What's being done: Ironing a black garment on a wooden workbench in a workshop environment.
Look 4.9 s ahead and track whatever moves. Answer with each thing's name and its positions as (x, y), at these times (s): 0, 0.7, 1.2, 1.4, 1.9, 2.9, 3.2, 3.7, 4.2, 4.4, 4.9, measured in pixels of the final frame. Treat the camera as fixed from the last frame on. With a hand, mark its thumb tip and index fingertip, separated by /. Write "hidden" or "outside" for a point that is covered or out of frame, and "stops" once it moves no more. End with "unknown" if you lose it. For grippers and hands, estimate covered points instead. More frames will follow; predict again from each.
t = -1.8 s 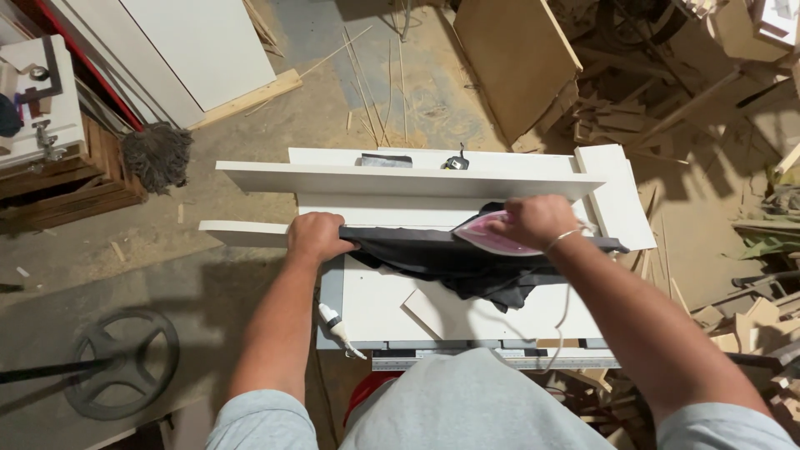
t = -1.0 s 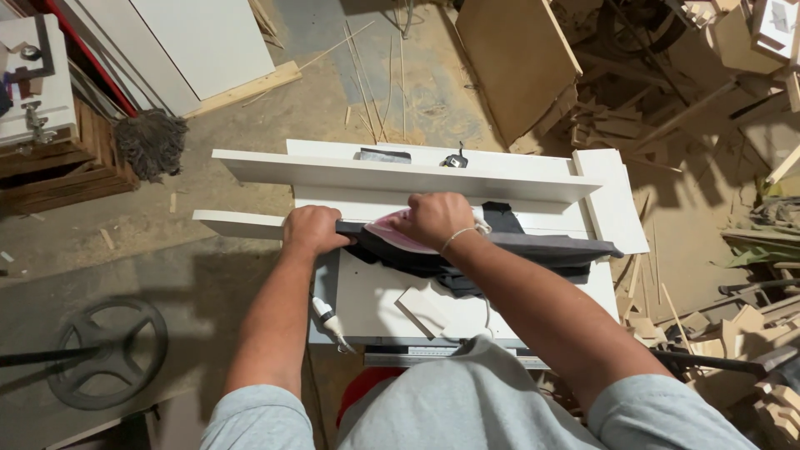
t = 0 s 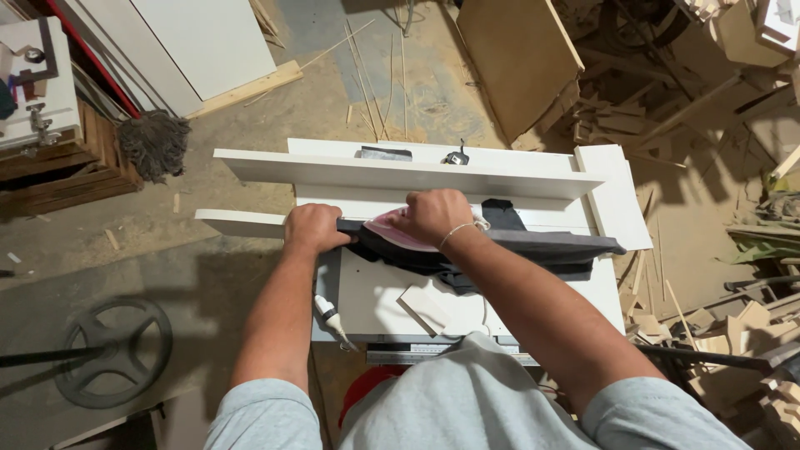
pink and white clothes iron: (416, 229) (470, 232) (513, 234) (530, 235) (575, 236) (515, 225) (503, 223) (495, 222) (428, 223) (403, 224) (392, 222)
left hand: (344, 238)/(335, 226) (348, 239)/(337, 226) (349, 239)/(337, 227) (350, 239)/(338, 226) (349, 239)/(338, 226) (393, 240)/(384, 208) (431, 236)/(426, 223) (406, 233)/(401, 221) (343, 230)/(335, 216) (334, 237)/(324, 219) (329, 238)/(320, 218)
right hand: (390, 219)/(415, 215) (445, 223)/(470, 219) (493, 228)/(518, 225) (508, 229)/(535, 226) (557, 229)/(583, 227) (494, 221)/(519, 217) (481, 217)/(507, 215) (472, 224)/(495, 213) (404, 223)/(430, 210) (375, 224)/(402, 210) (361, 223)/(384, 209)

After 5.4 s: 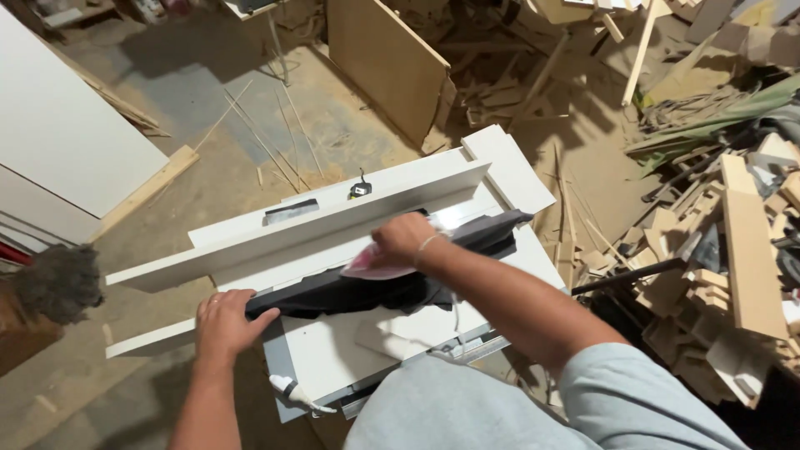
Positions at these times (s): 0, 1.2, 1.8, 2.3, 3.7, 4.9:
pink and white clothes iron: (390, 255) (448, 228) (473, 223) (487, 220) (508, 212) (516, 212)
left hand: (277, 311)/(254, 293) (421, 251)/(417, 225) (449, 245)/(446, 220) (463, 242)/(459, 217) (483, 230)/(480, 206) (423, 240)/(401, 233)
right hand: (368, 268)/(382, 248) (533, 196)/(538, 194) (530, 204)/(529, 211) (525, 210)/(526, 217) (535, 201)/(533, 201) (489, 210)/(506, 203)

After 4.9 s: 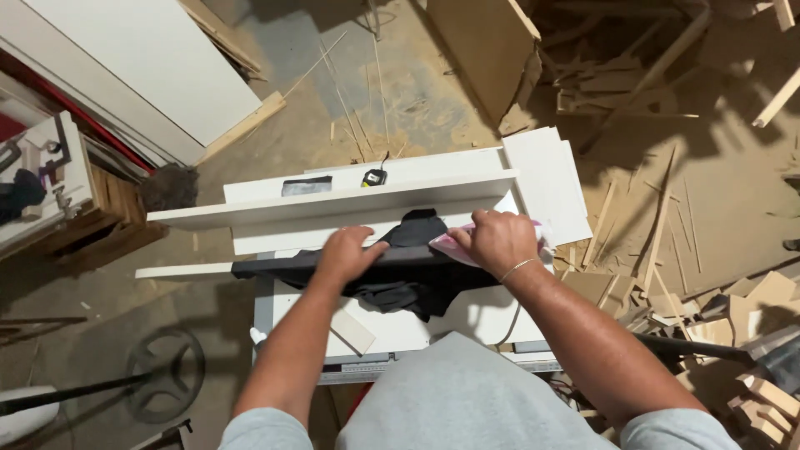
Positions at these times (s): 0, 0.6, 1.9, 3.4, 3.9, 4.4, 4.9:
left hand: (387, 246)/(374, 232) (366, 269)/(357, 252) (355, 268)/(347, 249) (351, 269)/(343, 248) (352, 268)/(344, 247) (353, 267)/(346, 247) (291, 242)/(296, 236)
right hand: (454, 234)/(482, 229) (470, 241)/(498, 233) (461, 233)/(489, 227) (459, 232)/(488, 228) (458, 232)/(487, 228) (457, 233)/(486, 230) (466, 237)/(497, 233)

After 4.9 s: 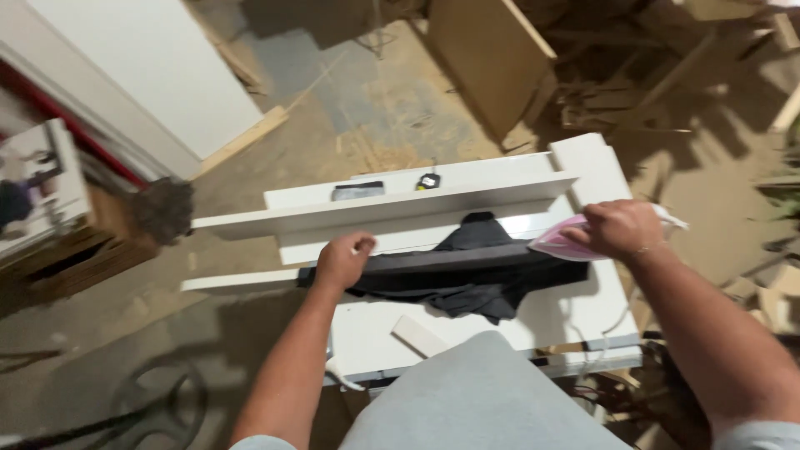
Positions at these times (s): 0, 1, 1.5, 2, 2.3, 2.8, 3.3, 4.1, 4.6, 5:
pink and white clothes iron: (590, 236) (598, 233) (601, 232) (596, 233) (586, 236) (583, 233) (579, 234) (502, 242) (402, 257) (393, 261)
left hand: (369, 243)/(370, 238) (258, 242)/(285, 254) (258, 245)/(287, 239) (339, 268)/(330, 259) (340, 272)/(326, 262) (342, 274)/(324, 264) (341, 275)/(323, 265) (340, 271)/(324, 259) (331, 264)/(324, 261) (329, 263)/(324, 265)
right hand: (565, 231)/(597, 225) (572, 231)/(607, 227) (574, 231)/(609, 226) (574, 225)/(605, 220) (560, 232)/(591, 226) (560, 231)/(591, 226) (554, 229)/(585, 224) (474, 247)/(506, 235) (376, 266)/(397, 244) (365, 266)/(388, 245)

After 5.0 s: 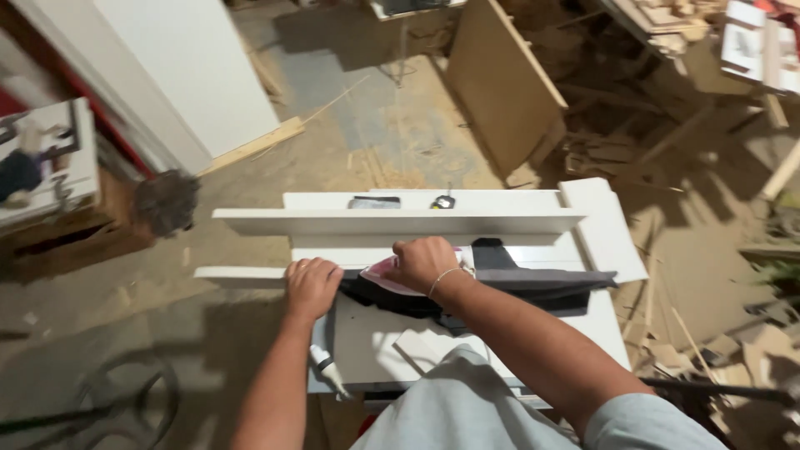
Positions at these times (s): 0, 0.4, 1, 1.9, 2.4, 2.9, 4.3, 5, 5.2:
pink and white clothes iron: (408, 274) (530, 273) (583, 272) (419, 274) (453, 277) (577, 275) (403, 274) (492, 274) (548, 275)
left hand: (342, 270)/(336, 272) (341, 270)/(336, 270) (359, 276)/(358, 268) (350, 279)/(336, 272) (353, 280)/(336, 272) (347, 281)/(333, 272) (348, 291)/(338, 261) (349, 285)/(332, 273) (350, 284)/(332, 273)
right hand: (381, 275)/(404, 259) (510, 274)/(528, 259) (556, 266)/(581, 262) (378, 270)/(413, 261) (424, 276)/(448, 266) (553, 275)/(578, 269) (374, 277)/(400, 263) (465, 279)/(489, 270) (524, 279)/(548, 269)

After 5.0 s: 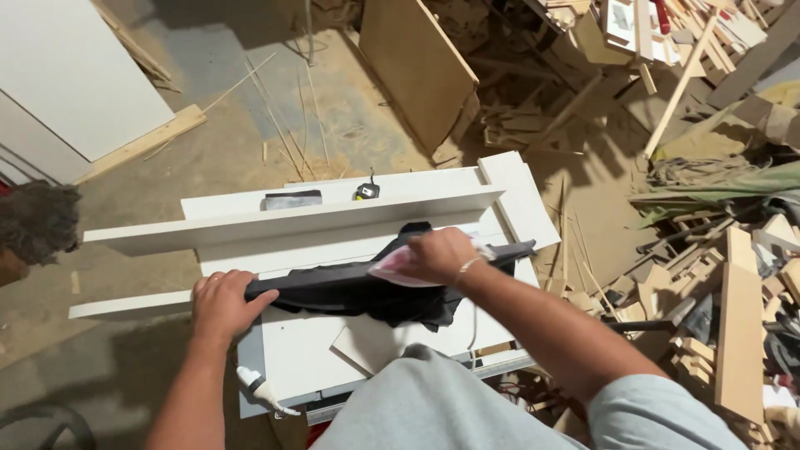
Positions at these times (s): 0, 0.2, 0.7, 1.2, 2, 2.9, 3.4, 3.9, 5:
pink and white clothes iron: (422, 264) (476, 256) (526, 248) (401, 262) (323, 277) (527, 251) (445, 253) (322, 279) (514, 247)
left hand: (275, 294)/(255, 282) (276, 292)/(255, 283) (277, 292)/(256, 283) (280, 300)/(256, 276) (271, 295)/(256, 272) (271, 287)/(256, 279) (279, 305)/(257, 275) (279, 310)/(253, 258) (275, 297)/(255, 277)
right hand: (396, 273)/(420, 260) (454, 263)/(476, 250) (510, 253)/(528, 242) (379, 269)/(403, 254) (286, 287)/(314, 268) (509, 253)/(530, 249) (422, 262)/(445, 247) (288, 286)/(318, 268) (496, 253)/(515, 242)

